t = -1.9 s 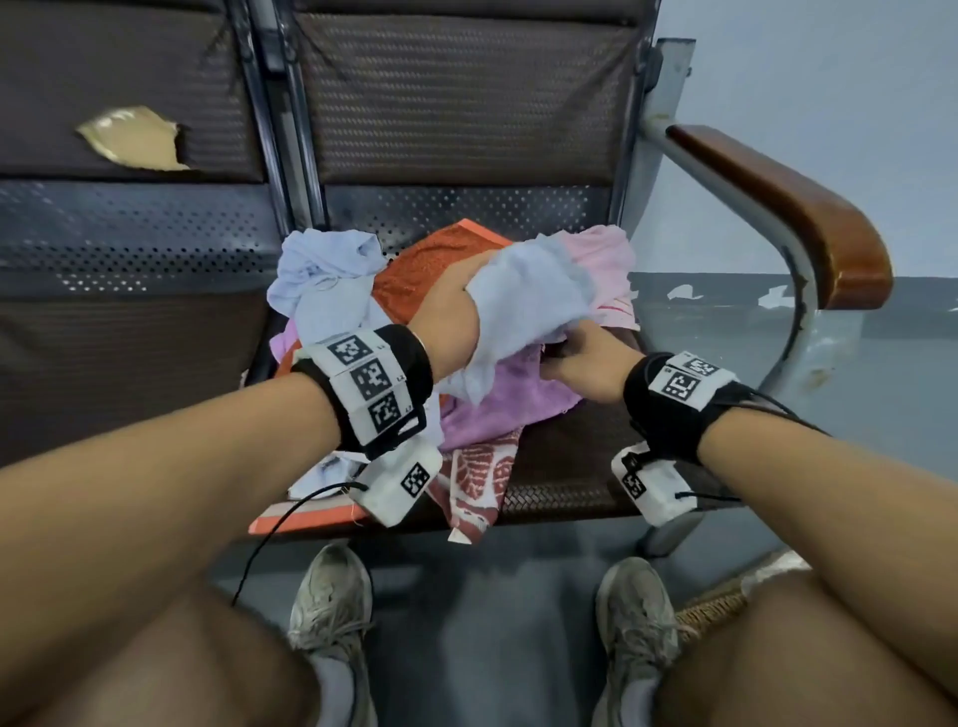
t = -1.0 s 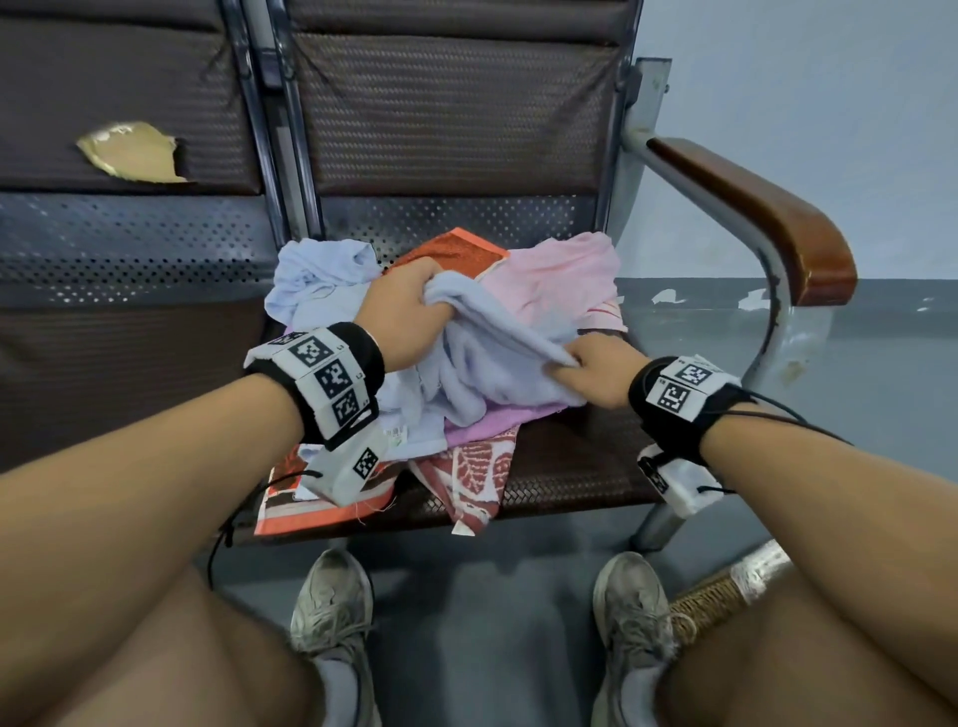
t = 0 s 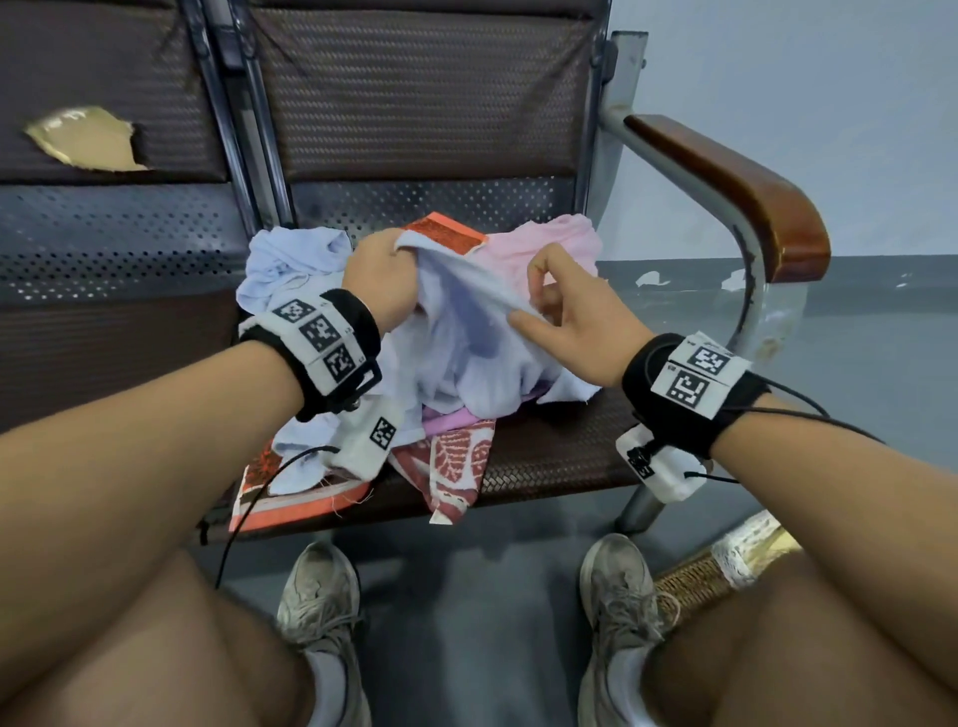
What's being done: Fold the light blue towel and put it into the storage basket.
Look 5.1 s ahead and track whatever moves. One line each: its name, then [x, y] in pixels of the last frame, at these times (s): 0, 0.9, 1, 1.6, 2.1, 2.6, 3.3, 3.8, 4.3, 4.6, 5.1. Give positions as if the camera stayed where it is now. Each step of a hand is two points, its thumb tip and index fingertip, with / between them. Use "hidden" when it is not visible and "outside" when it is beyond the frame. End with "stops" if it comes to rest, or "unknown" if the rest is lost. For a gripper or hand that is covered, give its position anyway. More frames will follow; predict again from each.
light blue towel: [467, 333] [458, 309] [454, 313] [465, 331] [489, 345] [475, 341] [482, 337] [512, 301] [512, 206] [497, 241] [523, 245]
left hand: [397, 249]/[423, 258] [397, 199]/[411, 210] [387, 209]/[389, 208] [438, 252]/[436, 241] [412, 335]/[436, 335] [408, 257]/[413, 260] [371, 252]/[390, 235] [370, 219]/[351, 194] outside/[345, 60] [454, 41]/[475, 76] [481, 147]/[479, 82]
right hand: [516, 312]/[536, 294] [537, 361]/[519, 362] [529, 358]/[506, 354] [487, 310]/[482, 332] [528, 304]/[515, 318] [534, 342]/[571, 361] [577, 316]/[592, 339] [630, 167]/[630, 177] [641, 47]/[647, 120] [583, 103]/[576, 122] [563, 147]/[543, 139]

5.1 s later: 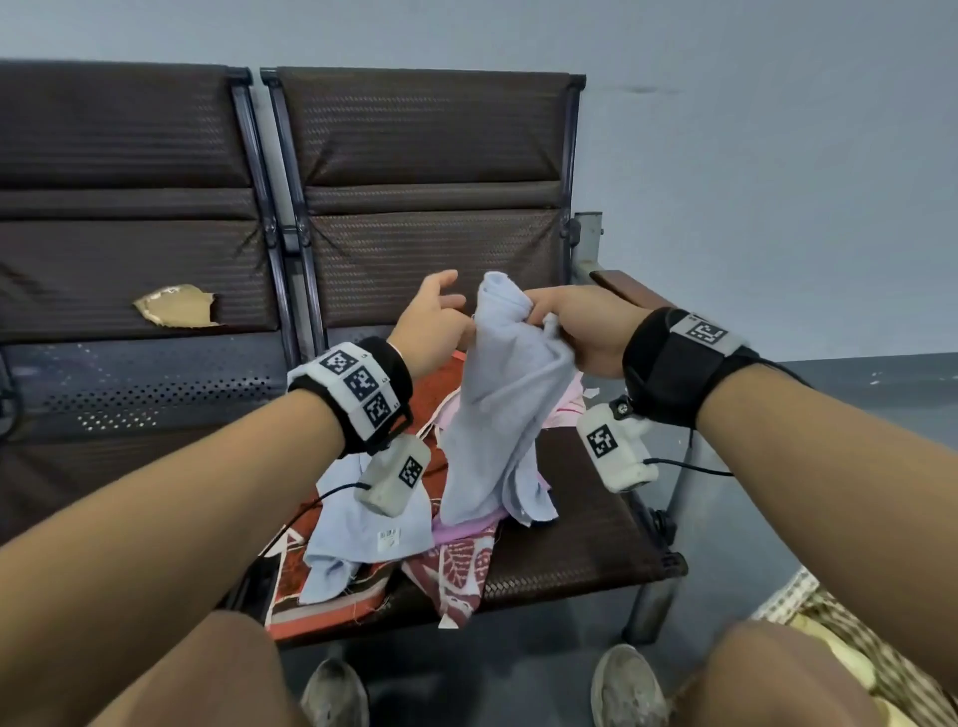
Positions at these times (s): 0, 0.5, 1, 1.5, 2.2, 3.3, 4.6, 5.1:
light blue towel: [501, 397] [508, 374] [508, 393] [516, 496] [510, 481] [527, 489] [825, 588] outside
left hand: [471, 332]/[469, 288] [478, 257]/[473, 269] [453, 392]/[449, 386] [467, 476]/[471, 477] [489, 481]/[483, 468] [493, 514]/[494, 469] [827, 550]/[798, 567] outside
right hand: [525, 333]/[511, 330] [565, 291]/[578, 304] [555, 381]/[564, 399] [553, 479]/[546, 485] [532, 453]/[535, 459] [559, 469]/[570, 476] [831, 557]/[802, 563] outside

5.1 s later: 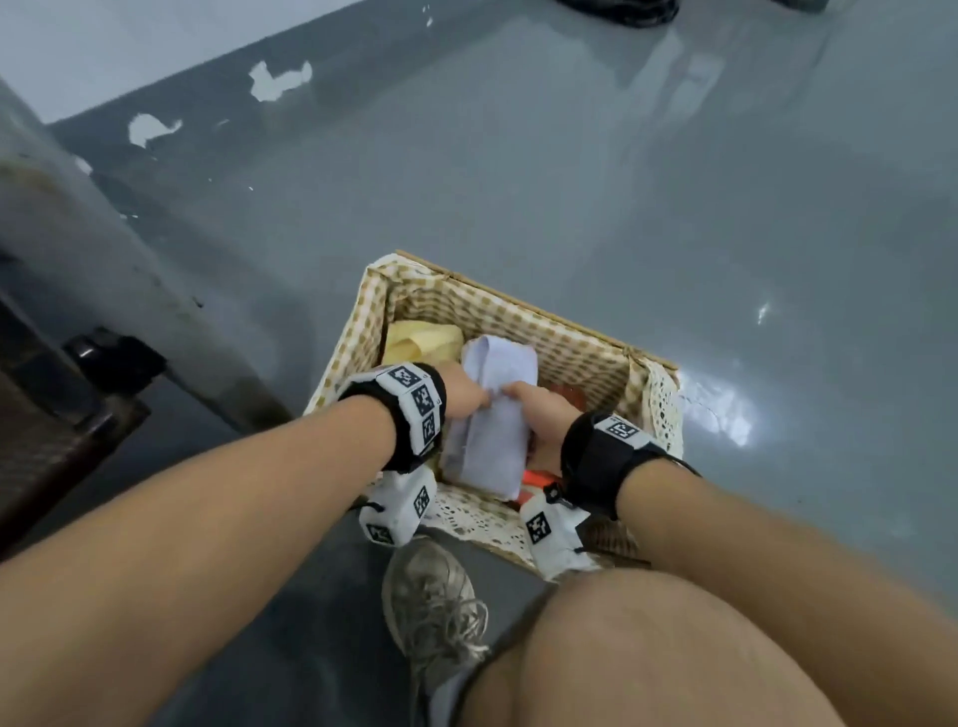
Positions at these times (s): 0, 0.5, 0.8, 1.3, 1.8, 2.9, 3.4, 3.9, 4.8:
left hand: [491, 398]/[469, 398] [468, 365]/[452, 377] [291, 299]/[293, 308] outside outside outside outside outside outside
right hand: [496, 389]/[499, 404] [513, 338]/[523, 355] [302, 301]/[308, 315] outside outside outside outside outside unknown

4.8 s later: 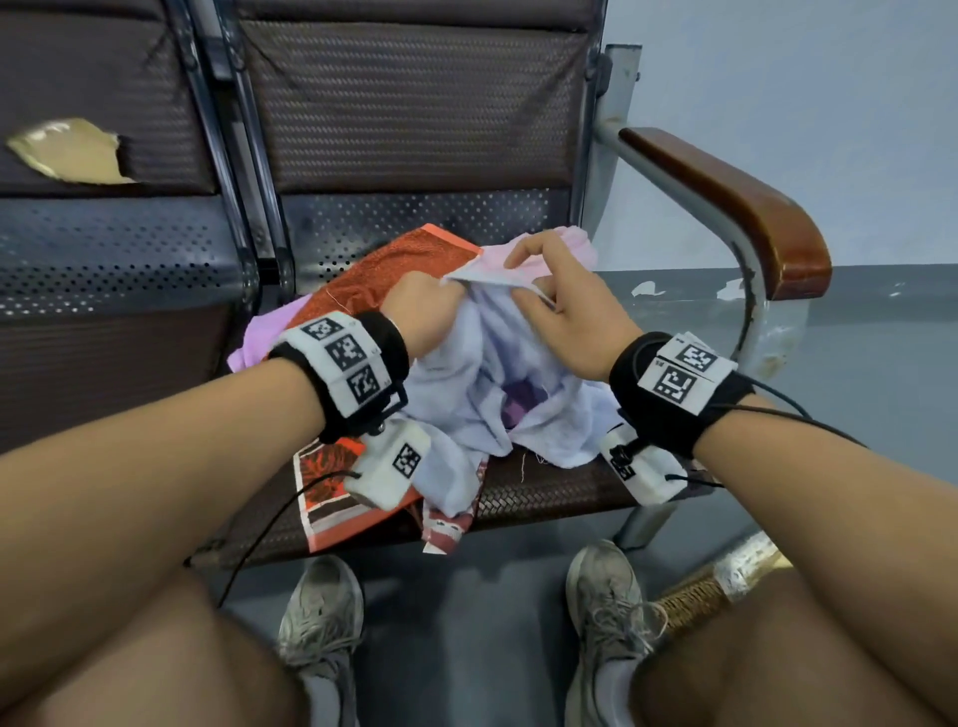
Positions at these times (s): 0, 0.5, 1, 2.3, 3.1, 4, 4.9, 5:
light blue towel: [486, 367] [483, 373] [496, 380] [516, 347] [518, 364] [529, 332] [494, 219] [513, 243]
left hand: [451, 284]/[454, 316] [454, 275]/[441, 280] [505, 244]/[499, 275] [396, 243]/[420, 238] [350, 261]/[359, 261] [363, 243]/[345, 232] outside [517, 17]/[532, 58]
right hand: [522, 289]/[516, 267] [558, 339]/[495, 334] [477, 303]/[492, 304] [580, 288]/[582, 317] [585, 342]/[617, 361] [631, 243]/[622, 231] [602, 56]/[589, 96] [574, 68]/[561, 96]

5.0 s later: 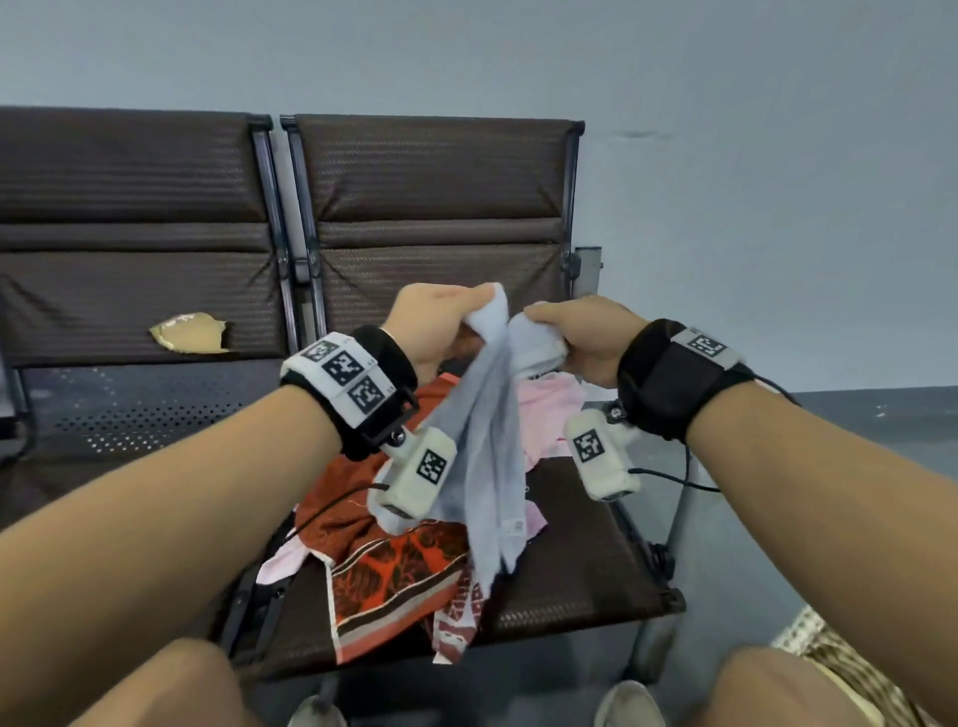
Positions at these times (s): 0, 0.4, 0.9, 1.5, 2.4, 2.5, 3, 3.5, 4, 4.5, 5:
light blue towel: [486, 427] [504, 434] [545, 435] [533, 446] [527, 495] [527, 500] [523, 493] [542, 514] [524, 500] [532, 484] [920, 688]
left hand: [490, 296]/[499, 317] [462, 335]/[475, 329] [516, 328]/[515, 333] [492, 444]/[484, 452] [484, 454]/[476, 448] [485, 461]/[476, 444] [482, 510]/[484, 512] [496, 484]/[487, 467] [504, 492]/[497, 481] [527, 459]/[531, 476] [931, 654]/[894, 648]
right hand: [527, 314]/[521, 327] [534, 355]/[520, 356] [550, 346]/[576, 359] [579, 444]/[565, 440] [567, 458]/[572, 461] [563, 463]/[564, 449] [570, 521]/[566, 521] [586, 499]/[604, 514] [534, 537]/[540, 492] [557, 484]/[548, 461] [930, 651]/[900, 640]

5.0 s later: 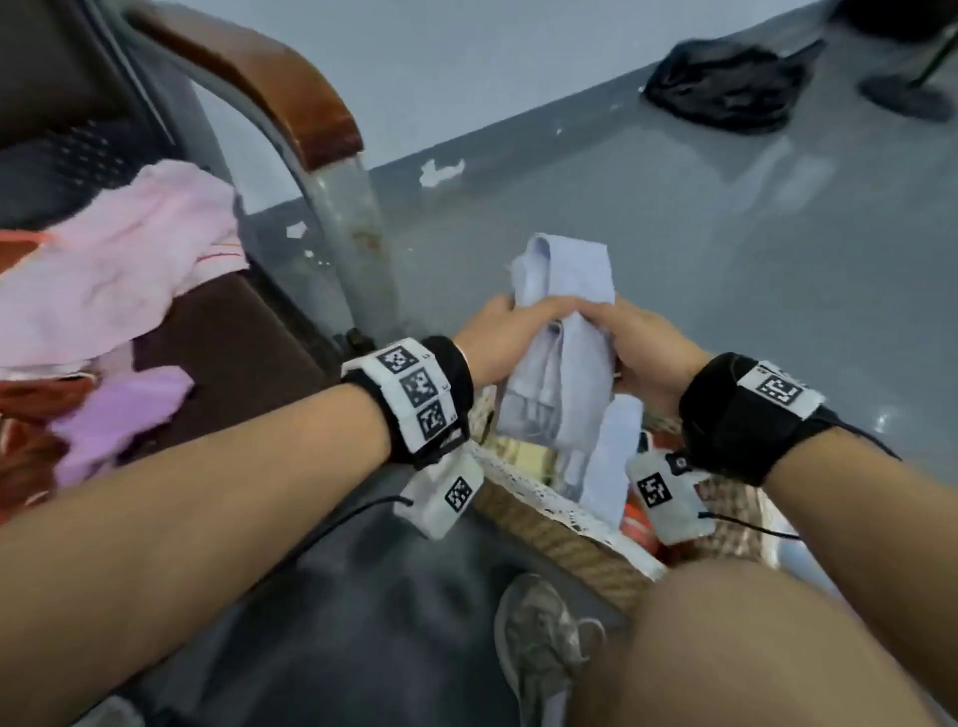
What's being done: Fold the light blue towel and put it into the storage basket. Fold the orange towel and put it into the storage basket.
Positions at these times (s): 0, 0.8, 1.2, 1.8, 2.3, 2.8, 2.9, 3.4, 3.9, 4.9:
light blue towel: [561, 342] [669, 493] [676, 499] hidden hidden hidden hidden hidden hidden hidden
orange patterned towel: [33, 427] [33, 427] [33, 427] [33, 427] outside [108, 389] [143, 362] [216, 297] [217, 307] [160, 310]
left hand: [575, 305]/[557, 316] [664, 439]/[634, 454] [520, 294]/[517, 307] outside outside outside outside [27, 390]/outside [41, 361]/[33, 330] outside
right hand: [578, 303]/[561, 306] [673, 442]/[684, 462] [522, 311]/[521, 321] outside/[12, 407] outside/[2, 409] outside outside outside/[10, 252] outside/[17, 253] [71, 340]/[60, 365]

